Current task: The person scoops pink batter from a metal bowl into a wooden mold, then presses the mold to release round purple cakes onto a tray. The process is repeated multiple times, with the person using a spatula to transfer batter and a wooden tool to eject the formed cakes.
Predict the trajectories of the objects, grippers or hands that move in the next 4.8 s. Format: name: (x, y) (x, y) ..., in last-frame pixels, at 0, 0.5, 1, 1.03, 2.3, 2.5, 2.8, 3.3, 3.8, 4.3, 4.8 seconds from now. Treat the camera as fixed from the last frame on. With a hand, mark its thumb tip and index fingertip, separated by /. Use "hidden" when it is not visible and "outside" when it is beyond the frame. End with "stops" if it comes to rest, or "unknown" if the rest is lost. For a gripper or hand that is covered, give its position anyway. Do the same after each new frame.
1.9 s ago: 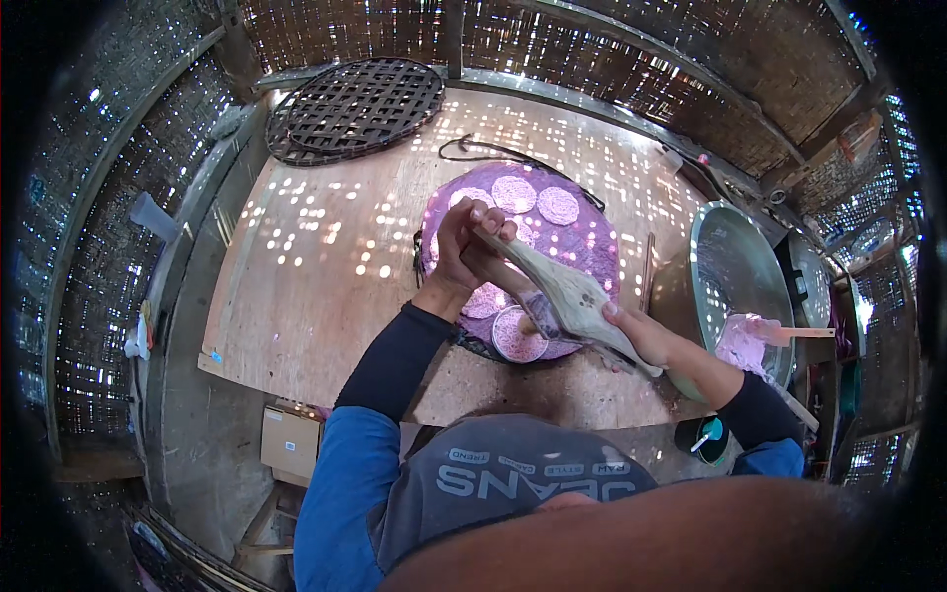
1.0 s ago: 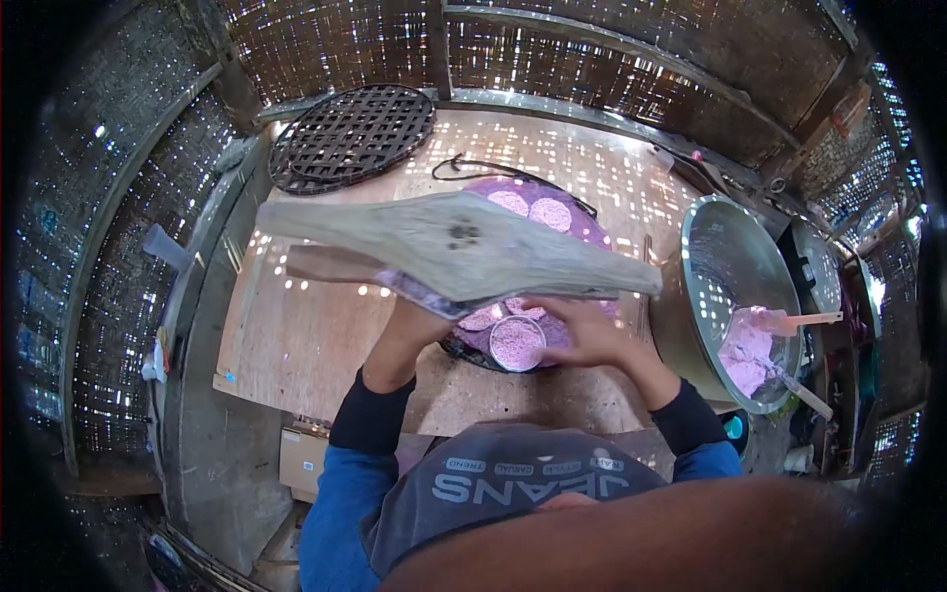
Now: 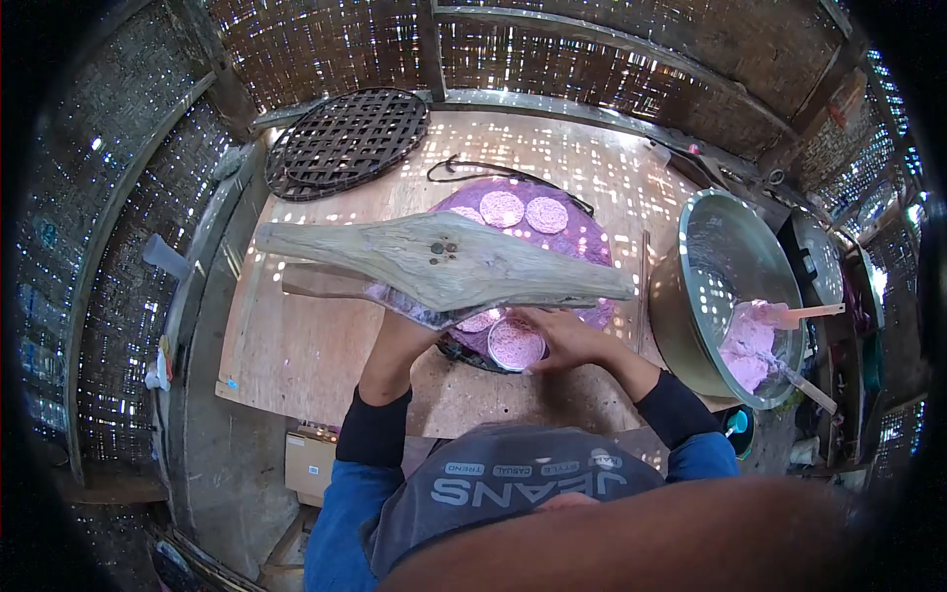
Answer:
wooden plunger with white piston: (444, 258) (381, 228) (362, 229) (356, 229) (373, 220) (438, 228) (585, 243) (547, 251) (521, 263) (537, 256) (508, 269)
wooden press mold with brass barrel: (414, 306) (376, 283) (369, 282) (366, 277) (370, 271) (422, 274) (538, 267) (521, 274) (501, 285) (512, 271) (485, 283)
metal ring mold: (516, 343) (567, 263) (507, 299) stops
round tray with purple mat: (518, 275) (518, 275) (514, 277) (514, 276) (497, 276) stops
left hand: (475, 302)/(459, 261) (431, 274)/(413, 250) (407, 277)/(388, 250) (403, 275)/(383, 249) (419, 272)/(403, 241) (471, 280)/(461, 250) (554, 311)/(562, 227) (413, 169)/(454, 164) (406, 193)/(423, 209) (425, 195)/(437, 215) (398, 206)/(410, 225)
right hand: (532, 371)/(511, 308) (557, 284)/(589, 226) (589, 229)/(610, 217) (591, 230)/(608, 221) (566, 341)/(552, 335) (610, 345)/(597, 345) (606, 302)/(584, 321) (570, 243)/(558, 296) (548, 257)/(549, 305) (558, 250)/(594, 297) (530, 262)/(571, 309)

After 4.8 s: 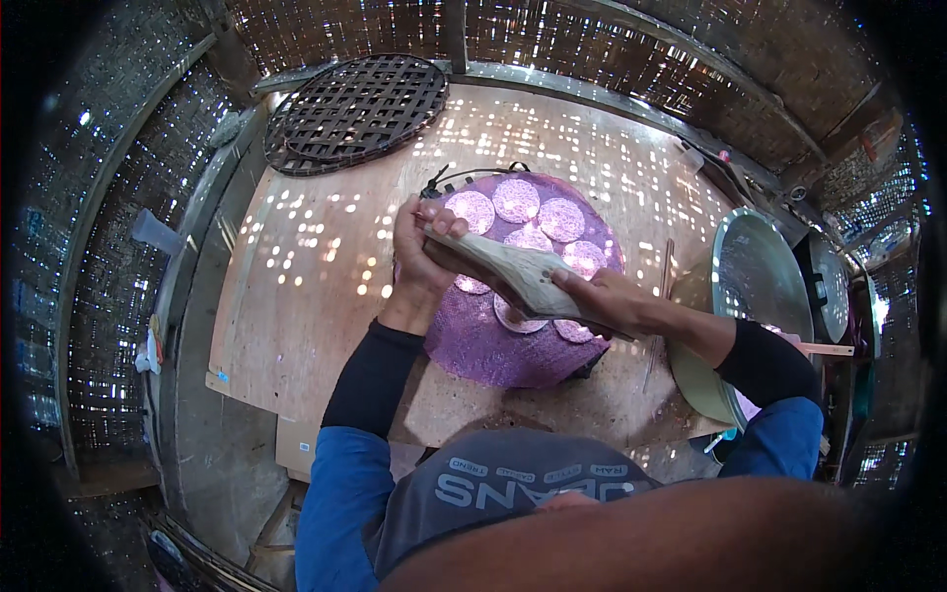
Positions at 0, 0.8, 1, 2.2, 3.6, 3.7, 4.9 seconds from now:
wooden plunger with white piston: (530, 278) (574, 255) (550, 258) (373, 232) (773, 430) (832, 405) (831, 306)
wooden press mold with brass barrel: (503, 292) (546, 267) (506, 258) (360, 275) (595, 371) (590, 373) (801, 275)
metal ring mold: (522, 308) (522, 308) (522, 308) (541, 361) hidden hidden (555, 359)
metal spatula knife with wooden handle: (793, 411) (793, 411) (793, 411) (793, 411) (793, 411) (793, 411) (751, 384)
left hand: (410, 194)/(422, 217) (479, 192)/(501, 175) (553, 304)/(555, 240) (411, 260)/(384, 229) (595, 401)/(615, 359) (607, 410)/(617, 357) (804, 291)/(819, 280)
right hand: (556, 275)/(591, 326) (611, 272)/(616, 322) (593, 268)/(568, 316) (541, 390)/(556, 314) (803, 376)/(822, 339) (883, 372)/(891, 348) (798, 403)/(802, 388)

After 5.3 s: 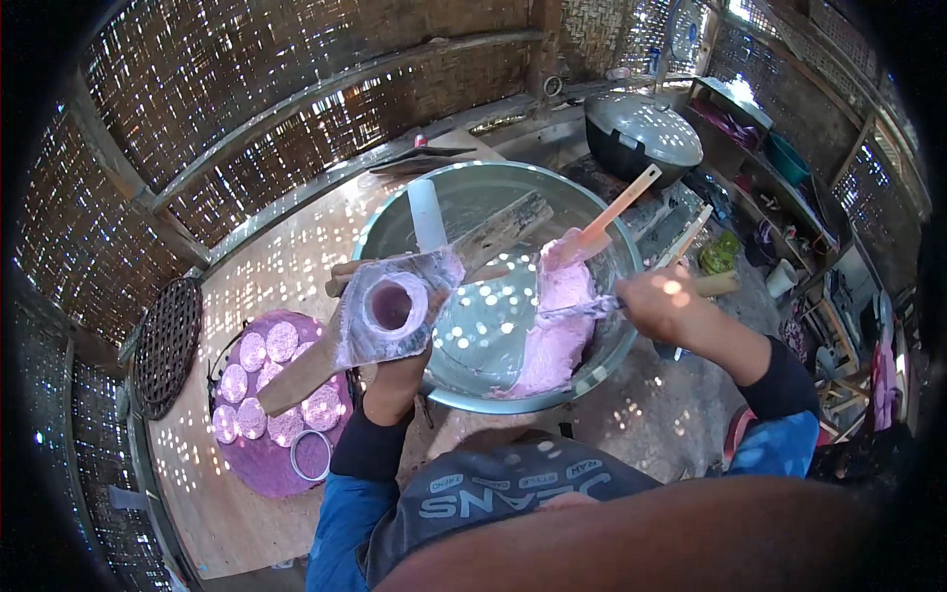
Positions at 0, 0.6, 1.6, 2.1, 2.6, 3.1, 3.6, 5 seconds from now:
wooden plunger with white piston: (432, 244) (408, 252) (412, 257) (402, 255) (409, 252) (388, 238) (460, 238) (385, 210)
wooden press mold with brass barrel: (394, 308) (399, 312) (408, 318) (406, 309) (407, 303) (419, 285) (473, 280) (447, 238)
metal spatula knife with wooden handle: (607, 306) (640, 264) (612, 324) (606, 288) (598, 290) (632, 317) (632, 298) (539, 297)
left hand: (423, 283)/(406, 265) (449, 303)/(412, 270) (430, 303)/(404, 278) (451, 296)/(442, 276) (456, 297)/(433, 285) (458, 289)/(436, 272) (513, 307)/(506, 286) (473, 249)/(454, 227)
right hand: (626, 310)/(633, 299) (603, 272)/(597, 269) (570, 346)/(566, 344) (574, 302)/(578, 303) (573, 302)/(577, 305) (661, 330)/(644, 313) (616, 332)/(601, 305) (557, 334)/(555, 309)

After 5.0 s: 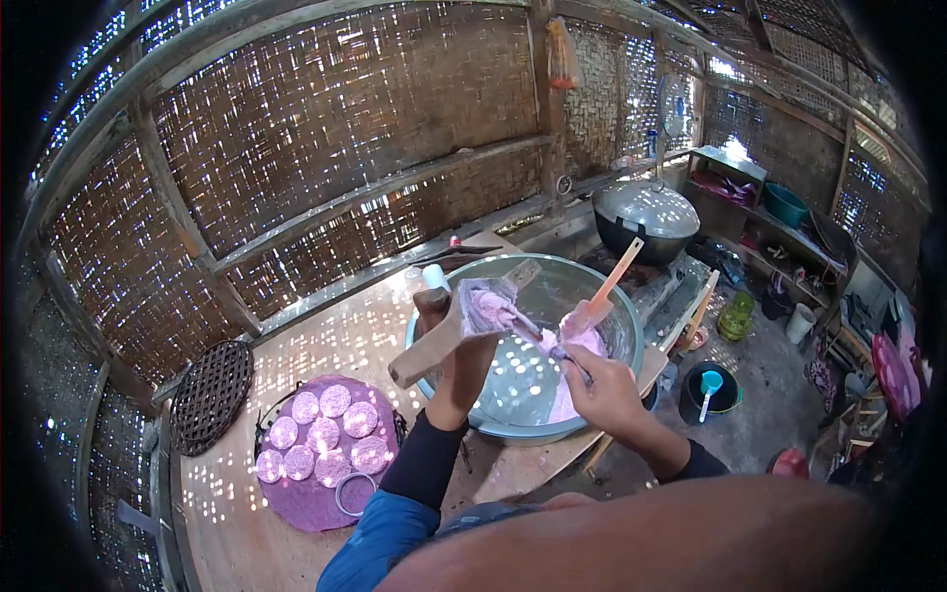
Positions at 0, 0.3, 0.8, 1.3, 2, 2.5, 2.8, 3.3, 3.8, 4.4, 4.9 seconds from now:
wooden plunger with white piston: (436, 287) (455, 334) (382, 461) (366, 443) (350, 436) (323, 444) (334, 455) (347, 454) (332, 460) (339, 461) (351, 439)
wooden press mold with brass barrel: (482, 308) (409, 289) (266, 428) (297, 479) (338, 468) (320, 472) (329, 481) (343, 479) (322, 477) (330, 480) (338, 458)
metal spatula knife with wooden handle: (553, 348) (582, 360) (563, 361) stops
left hand: (502, 314)/(487, 300) (431, 289)/(412, 277) (279, 443)/(279, 416) (331, 478)/(316, 465) (357, 481)/(354, 458) (231, 426)/(254, 401) (248, 436)/(255, 437) (270, 439)/(276, 447) (253, 437)/(261, 448) (267, 435)/(275, 446) (262, 453)/(287, 412)
right hand: (567, 369)/(565, 352) (608, 373)/(606, 361) (402, 407)/(342, 474) (351, 450)/(361, 394) (353, 452)/(382, 461) (358, 428)/(368, 473) (364, 442)/(388, 482) (361, 442)/(396, 474) (350, 459)/(405, 474) (352, 460)/(407, 480) (358, 441)/(399, 466)

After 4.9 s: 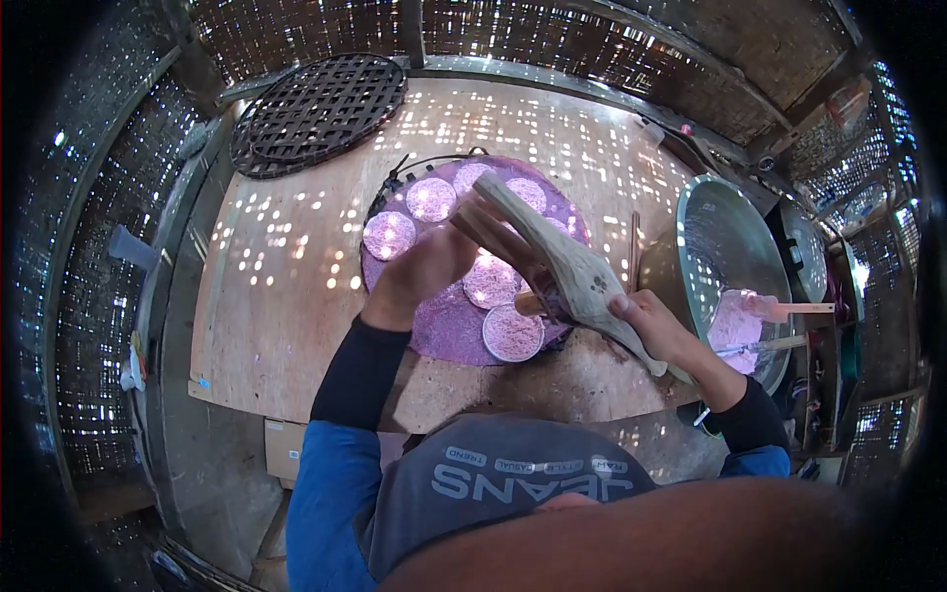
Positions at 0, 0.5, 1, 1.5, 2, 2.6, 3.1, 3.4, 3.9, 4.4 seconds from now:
wooden plunger with white piston: (580, 277) (474, 243) (466, 240) (452, 226) (429, 220) (337, 228) (343, 242) (442, 271) (665, 336) (823, 272)
wooden press mold with brass barrel: (543, 287) (440, 279) (438, 280) (440, 269) (421, 265) (327, 279) (342, 290) (419, 317) (586, 316) (673, 318)
metal ring mold: (513, 333) (513, 333) (513, 333) (513, 333) (511, 332) (452, 326) stops
left hand: (474, 243)/(509, 193) (510, 290)/(496, 248) (502, 286)/(483, 248) (494, 278)/(474, 243) (474, 266)/(455, 234) (385, 263)/(361, 234) (395, 257)/(377, 237) (499, 301)/(494, 256) (572, 336)/(601, 298) (685, 361)/(706, 316)
right hand: (611, 296)/(608, 337) (552, 331)/(545, 299) (549, 340)/(545, 333) (539, 327)/(542, 321) (518, 361)/(523, 284) (473, 356)/(452, 277) (536, 282)/(515, 260) (602, 255)/(591, 235) (688, 236)/(703, 171) (880, 280)/(877, 280)

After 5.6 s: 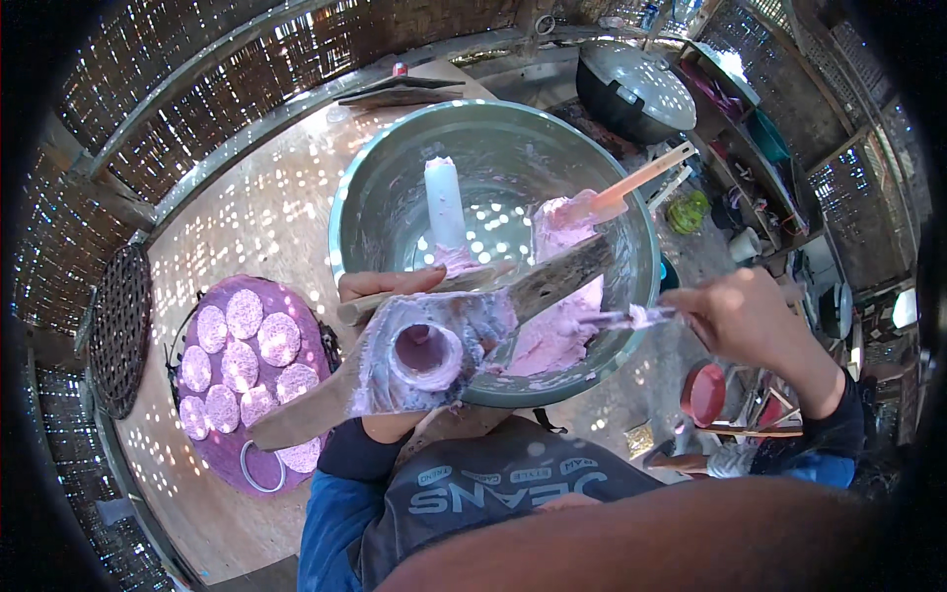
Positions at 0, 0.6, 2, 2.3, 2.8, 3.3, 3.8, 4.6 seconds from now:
wooden plunger with white piston: (453, 259) (440, 260) (434, 255) (436, 252) (433, 252) (419, 232) (460, 207) (426, 306)
wooden press mold with brass barrel: (429, 352) (459, 351) (427, 343) (430, 337) (429, 334) (429, 305) (459, 272) (476, 205)
metal spatula knife with wooden handle: (654, 315) (639, 351) (594, 347) (577, 346) (582, 346) (599, 311) (596, 270) (558, 252)
left hand: (478, 330)/(437, 274) (475, 307)/(450, 266) (443, 301)/(419, 275) (446, 291)/(421, 266) (447, 289)/(419, 262) (469, 296)/(434, 244) (491, 281)/(486, 252) (497, 233)/(476, 199)
right hand: (693, 318)/(674, 302) (647, 357)/(642, 351) (566, 355)/(569, 352) (558, 349)/(559, 349) (564, 360)/(566, 359) (628, 339)/(624, 333) (692, 348)/(674, 329) (669, 370)/(672, 344)

